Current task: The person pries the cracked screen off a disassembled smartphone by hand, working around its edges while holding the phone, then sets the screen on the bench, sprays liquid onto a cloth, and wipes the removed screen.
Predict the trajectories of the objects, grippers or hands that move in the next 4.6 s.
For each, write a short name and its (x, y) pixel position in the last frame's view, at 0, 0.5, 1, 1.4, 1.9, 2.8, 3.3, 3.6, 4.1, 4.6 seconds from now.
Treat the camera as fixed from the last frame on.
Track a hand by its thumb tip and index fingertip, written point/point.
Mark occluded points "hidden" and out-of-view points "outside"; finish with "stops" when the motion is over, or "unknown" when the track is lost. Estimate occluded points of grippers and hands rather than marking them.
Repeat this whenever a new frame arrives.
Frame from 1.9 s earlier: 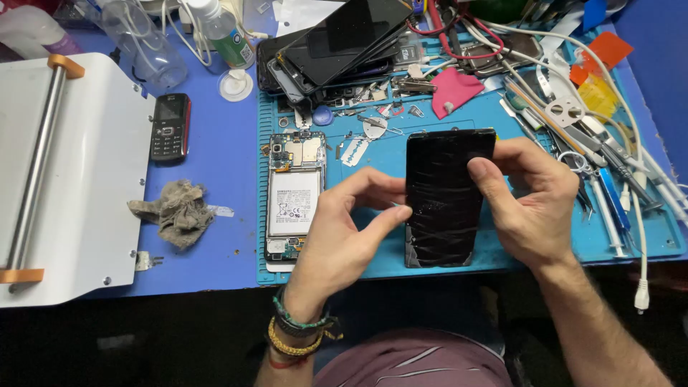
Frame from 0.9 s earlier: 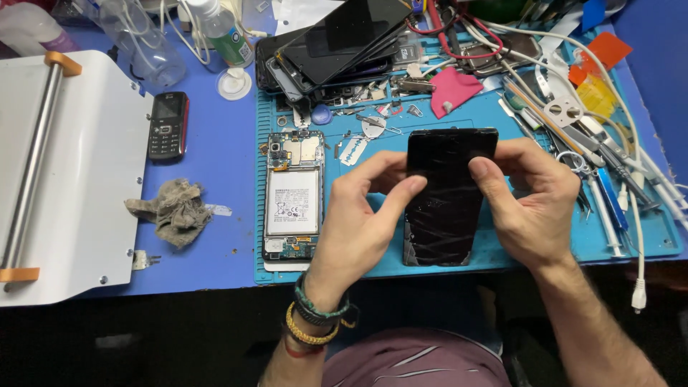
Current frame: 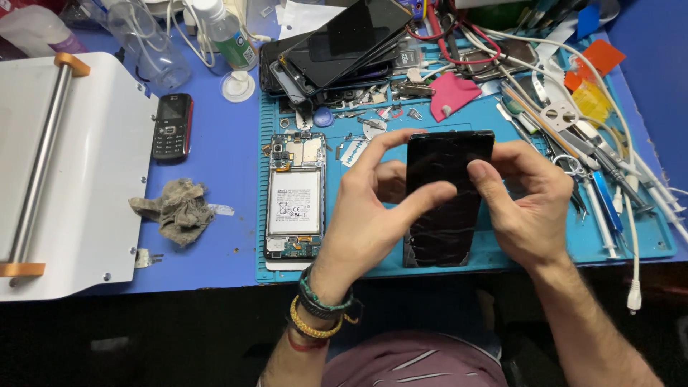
cracked black phone screen: (444, 199) (444, 200) (442, 203) (432, 182) (435, 174) (432, 161) stops
left hand: (442, 197)/(422, 137) (437, 172)/(436, 144) (423, 183)/(428, 142) (414, 157)/(415, 132) (421, 172)/(413, 133) (414, 161)/(407, 115) (411, 162)/(409, 123) (412, 159)/(417, 141) (426, 163)/(423, 156) (439, 197)/(429, 162)
right hand: (473, 172)/(476, 164) (492, 151)/(473, 132) (449, 193)/(467, 135) (443, 171)/(462, 123) (452, 161)/(461, 106) (425, 117)/(437, 81) (429, 130)/(433, 102) (448, 183)/(452, 121) (438, 199)/(438, 180) (465, 178)/(468, 160)

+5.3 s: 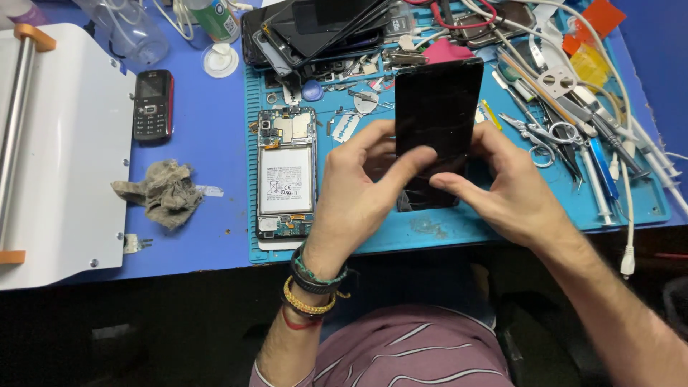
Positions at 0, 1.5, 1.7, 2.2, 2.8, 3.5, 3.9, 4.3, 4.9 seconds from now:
left hand: (425, 161)/(420, 135) (392, 176)/(397, 156) (397, 201)/(406, 161) (398, 169)/(401, 159) (392, 164)/(399, 158) (398, 171)/(398, 157) (430, 203)/(411, 152) (393, 190)/(398, 151) (397, 200)/(403, 153)
right hand: (438, 185)/(449, 152) (414, 194)/(434, 110) (402, 163)/(436, 102) (415, 181)/(438, 108) (406, 194)/(433, 112) (408, 206)/(426, 118) (412, 188)/(431, 117) (417, 170)/(432, 124) (411, 177)/(440, 113)

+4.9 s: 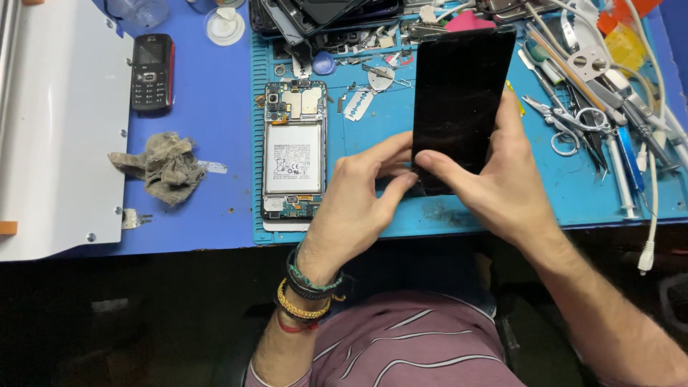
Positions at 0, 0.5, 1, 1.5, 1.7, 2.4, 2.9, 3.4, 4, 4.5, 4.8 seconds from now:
left hand: (408, 184)/(418, 135) (406, 172)/(406, 140) (422, 166)/(419, 158) (431, 192)/(424, 139) (404, 171)/(407, 140) (406, 183)/(406, 139) (417, 174)/(416, 153) (431, 173)/(421, 151) (471, 209)/(424, 134) (435, 192)/(418, 125) (447, 136)/(438, 121)
right hand: (425, 161)/(461, 91) (426, 185)/(449, 107) (419, 189)/(462, 98) (429, 166)/(473, 80) (431, 196)/(468, 100) (437, 190)/(463, 109) (439, 201)/(471, 117) (438, 185)/(463, 115) (478, 145)/(482, 127) (481, 125)/(491, 127) (467, 170)/(471, 132)

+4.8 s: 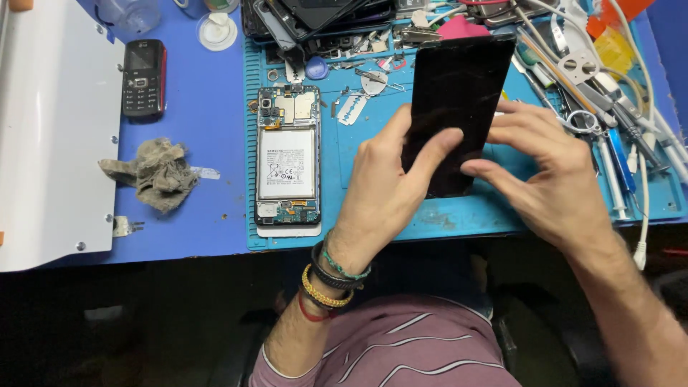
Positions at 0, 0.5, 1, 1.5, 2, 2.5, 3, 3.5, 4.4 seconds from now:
left hand: (451, 143)/(441, 127) (448, 184)/(441, 113) (447, 137)/(445, 123) (467, 162)/(449, 130) (445, 184)/(439, 118) (456, 156)/(448, 112) (444, 137)/(443, 131) (482, 213)/(448, 130) (442, 140)/(443, 126)
right hand: (469, 175)/(474, 137) (491, 101)/(498, 110) (452, 191)/(469, 134) (463, 158)/(477, 113) (477, 139)/(494, 138) (464, 188)/(483, 151) (449, 197)/(472, 165) (465, 167)/(491, 133) (446, 198)/(472, 157)

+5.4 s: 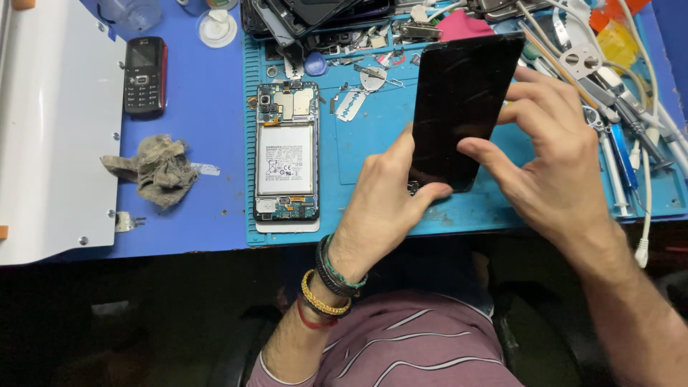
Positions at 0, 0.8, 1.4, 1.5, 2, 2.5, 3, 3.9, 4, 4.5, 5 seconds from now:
cracked black phone screen: (457, 114) (460, 113) (455, 112) (454, 112) (443, 112) (451, 111) (456, 112) (447, 113) (448, 113) (444, 114) (441, 112)
left hand: (442, 194)/(433, 118) (445, 204)/(426, 116) (448, 172)/(434, 101) (446, 183)/(434, 112) (435, 125)/(428, 116) (476, 195)/(440, 126) (446, 186)/(426, 122) (453, 203)/(427, 127) (449, 168)/(432, 131) (444, 161)/(434, 125) (442, 160)/(432, 125)
right hand: (464, 148)/(488, 126) (461, 154)/(489, 141) (473, 150)/(492, 130) (465, 131)/(486, 122) (443, 197)/(465, 146) (451, 166)/(477, 123) (469, 147)/(484, 125) (461, 168)/(479, 152) (456, 187)/(473, 162) (467, 172)/(476, 164) (472, 176)/(474, 164)

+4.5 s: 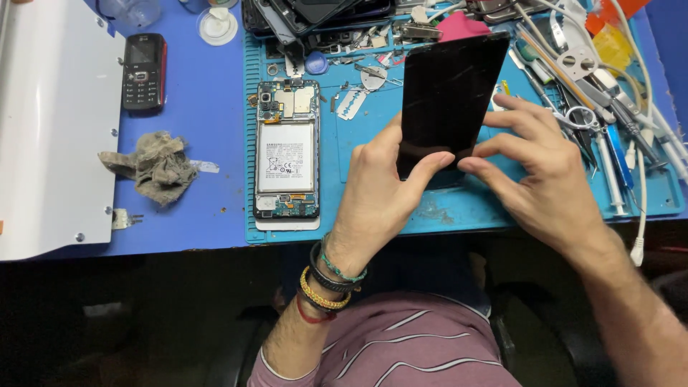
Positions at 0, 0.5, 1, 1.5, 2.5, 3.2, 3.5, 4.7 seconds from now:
right hand: (466, 171)/(475, 163) (471, 175)/(473, 163) (472, 178)/(474, 168) (476, 177)/(475, 171) (474, 170)/(478, 162) (458, 166)/(475, 145) (466, 201)/(475, 160) (462, 166)/(477, 156)

